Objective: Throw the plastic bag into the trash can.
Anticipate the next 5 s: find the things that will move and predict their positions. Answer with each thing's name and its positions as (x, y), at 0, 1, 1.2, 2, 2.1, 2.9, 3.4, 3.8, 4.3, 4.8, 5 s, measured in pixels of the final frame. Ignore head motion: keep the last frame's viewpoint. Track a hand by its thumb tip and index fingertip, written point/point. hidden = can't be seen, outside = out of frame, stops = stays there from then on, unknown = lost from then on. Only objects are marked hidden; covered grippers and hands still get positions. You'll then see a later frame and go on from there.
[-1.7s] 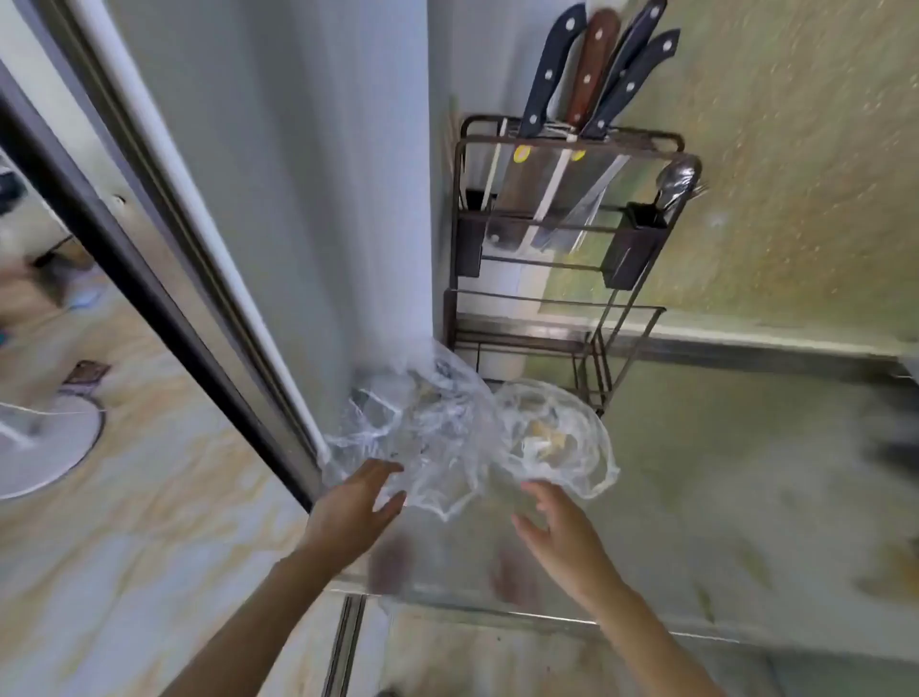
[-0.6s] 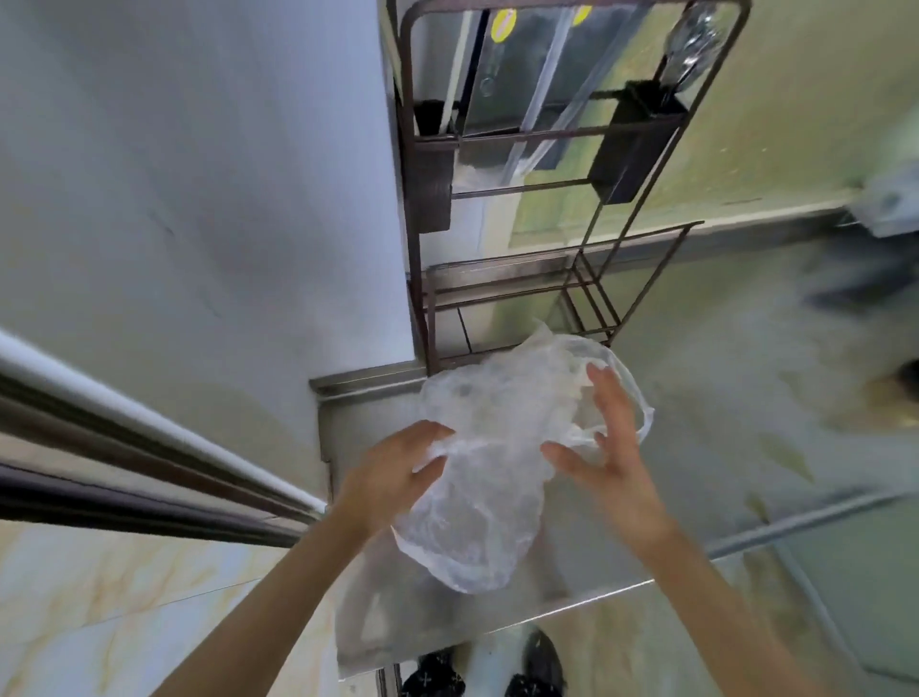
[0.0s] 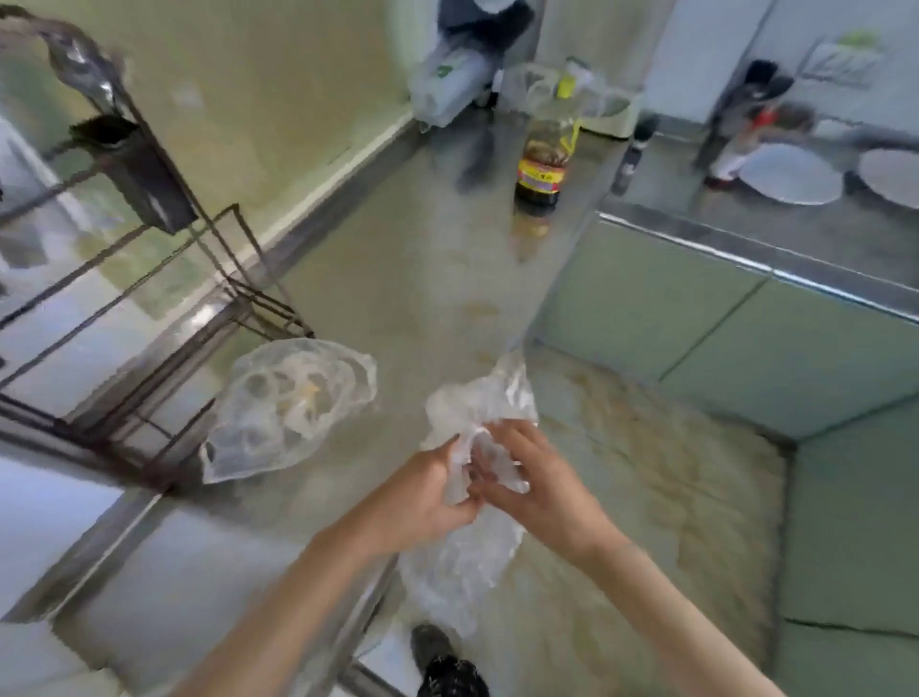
large clear plastic bag: (474, 489) outside outside outside stops
small plastic bag with scraps: (287, 404) (287, 404) (287, 404) (287, 404) (287, 404) (287, 404) (264, 392) (259, 371) (430, 408) (699, 665) outside
left hand: (484, 496)/(497, 464) outside outside outside outside (308, 555)/(290, 517) (254, 409)/(220, 400) (302, 399)/(273, 376) (444, 401)/(451, 391) (655, 627)/(659, 602) outside
right hand: (466, 485)/(462, 435) outside outside outside outside (398, 498)/(394, 468) (313, 395)/(346, 350) (293, 354)/(278, 388) (418, 454)/(443, 361) outside/(713, 666) outside

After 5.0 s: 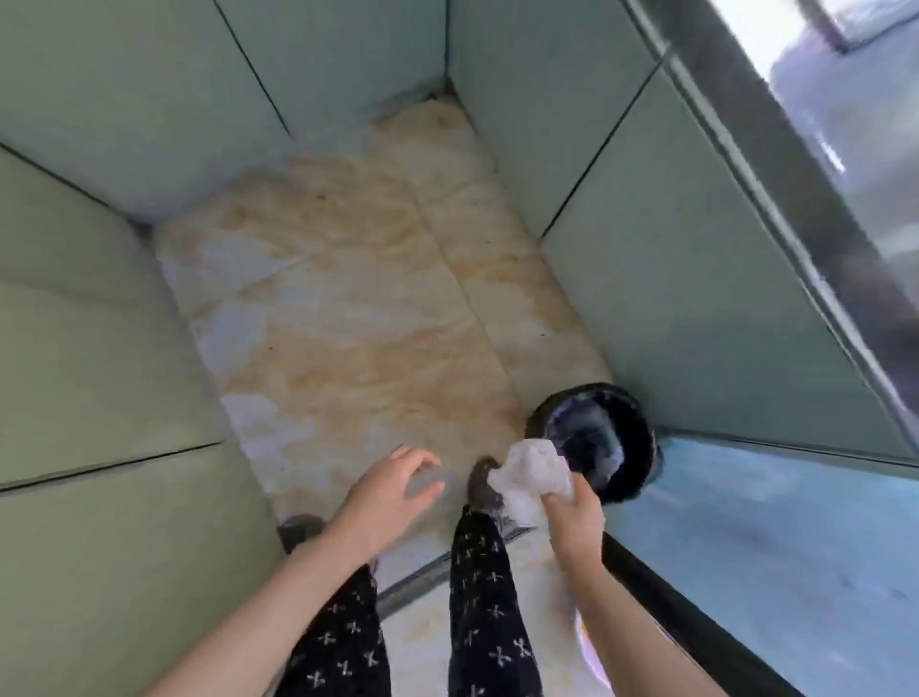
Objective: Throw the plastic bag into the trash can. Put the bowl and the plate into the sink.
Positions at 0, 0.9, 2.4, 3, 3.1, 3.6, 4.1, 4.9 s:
small plastic bag with scraps: (530, 480) (598, 421) hidden hidden hidden hidden hidden hidden
left hand: (447, 479)/(447, 458) (564, 363)/(567, 359) outside outside outside outside outside outside
right hand: (553, 497)/(549, 491) (613, 407)/(618, 399) outside outside outside outside outside (802, 16)/(804, 34)

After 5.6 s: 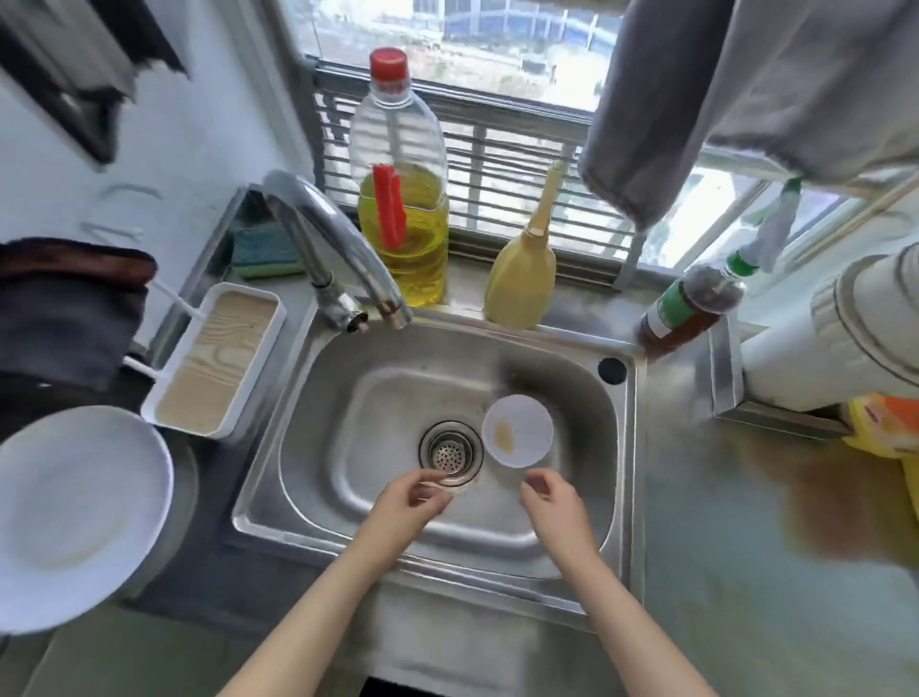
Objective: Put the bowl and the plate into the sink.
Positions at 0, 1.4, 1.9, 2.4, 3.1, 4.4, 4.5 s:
white plate: (75, 516) (133, 518) (419, 451) (411, 450) (387, 460) stops
left hand: (454, 500)/(450, 483) (54, 649)/(51, 645) (306, 541)/(242, 484) (296, 539)/(231, 489) (210, 658)/(203, 641) outside outside
right hand: (523, 487)/(517, 477) (223, 542)/(214, 534) (462, 510)/(461, 501) (449, 492)/(445, 478) (349, 540)/(340, 537) outside outside

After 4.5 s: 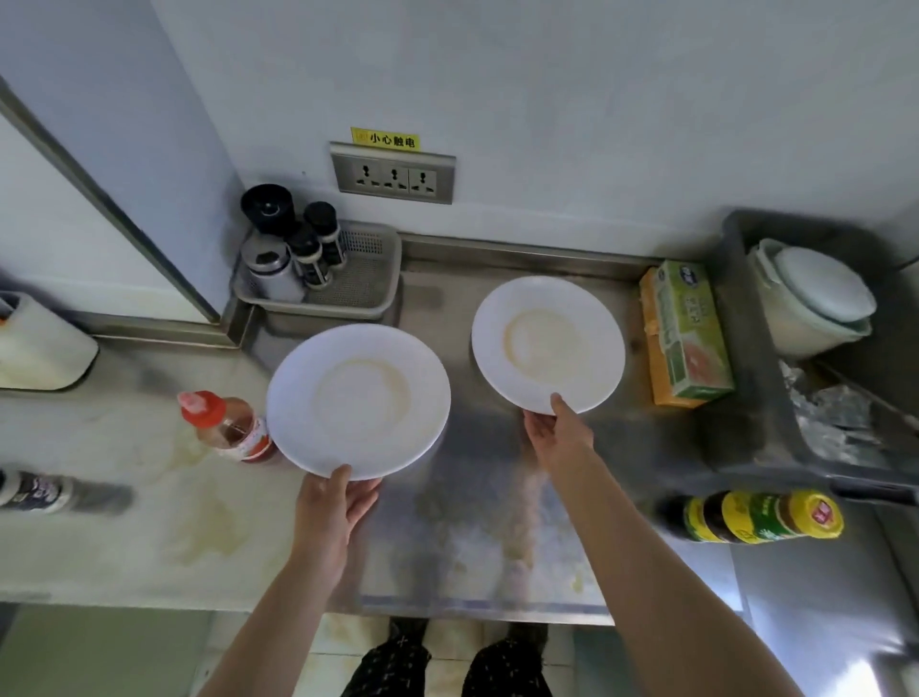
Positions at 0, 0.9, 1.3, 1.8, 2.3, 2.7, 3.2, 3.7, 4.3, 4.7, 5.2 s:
white plate: (359, 401) (498, 426) (749, 547) (792, 639) outside outside outside outside outside outside outside
white plate: (549, 345) (757, 501) outside outside outside outside outside outside outside hidden hidden
left hand: (351, 466)/(352, 452) (419, 483)/(428, 461) (614, 591)/(648, 571) (675, 685)/(700, 656) outside outside outside outside outside outside outside
right hand: (542, 398)/(544, 400) (773, 621)/(780, 593) outside outside outside outside outside outside outside outside outside

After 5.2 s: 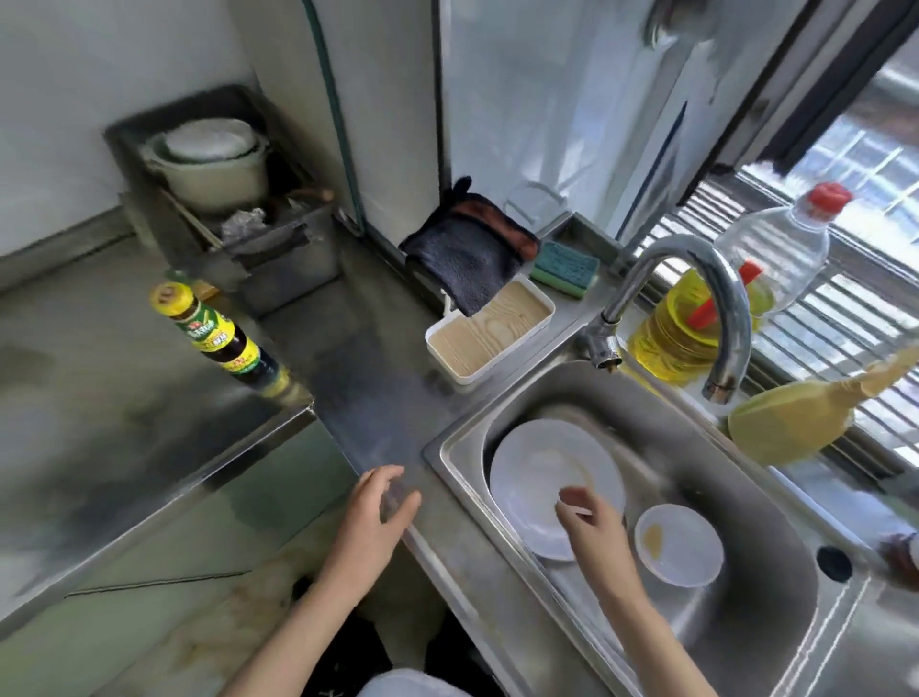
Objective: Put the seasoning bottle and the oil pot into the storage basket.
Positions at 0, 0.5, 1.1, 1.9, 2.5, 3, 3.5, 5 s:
sauce bottle with green and yellow label: (215, 338) (215, 338) (218, 330) outside outside outside outside outside
left hand: (416, 496)/(408, 472) (141, 450)/(133, 433) (20, 507)/(13, 490) outside outside outside outside outside
right hand: (560, 507)/(555, 493) (282, 414)/(273, 405) (190, 354)/(229, 325) outside outside outside outside outside

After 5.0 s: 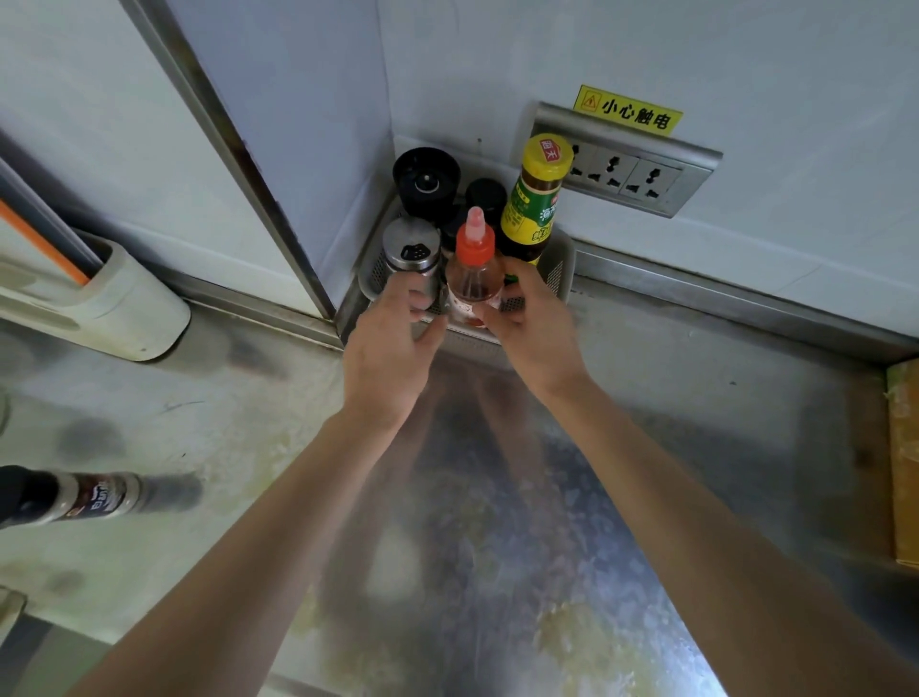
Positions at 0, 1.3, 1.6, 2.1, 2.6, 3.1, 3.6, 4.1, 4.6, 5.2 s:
small black-capped spice jar: (69, 496) (69, 496) (64, 483) (416, 448) (568, 294) (532, 298) (515, 298) (515, 298) hidden hidden
left hand: (446, 312)/(427, 281) outside outside (282, 501)/(280, 483) (432, 482)/(414, 423) (435, 510)/(419, 438) (330, 546)/(330, 489) outside outside outside
right hand: (470, 304)/(490, 264) (13, 556)/(63, 453) outside/(30, 478) (389, 452)/(425, 422) (552, 290)/(586, 275) (516, 297)/(545, 282) (503, 463)/(503, 430) (100, 612)/(55, 627) outside outside

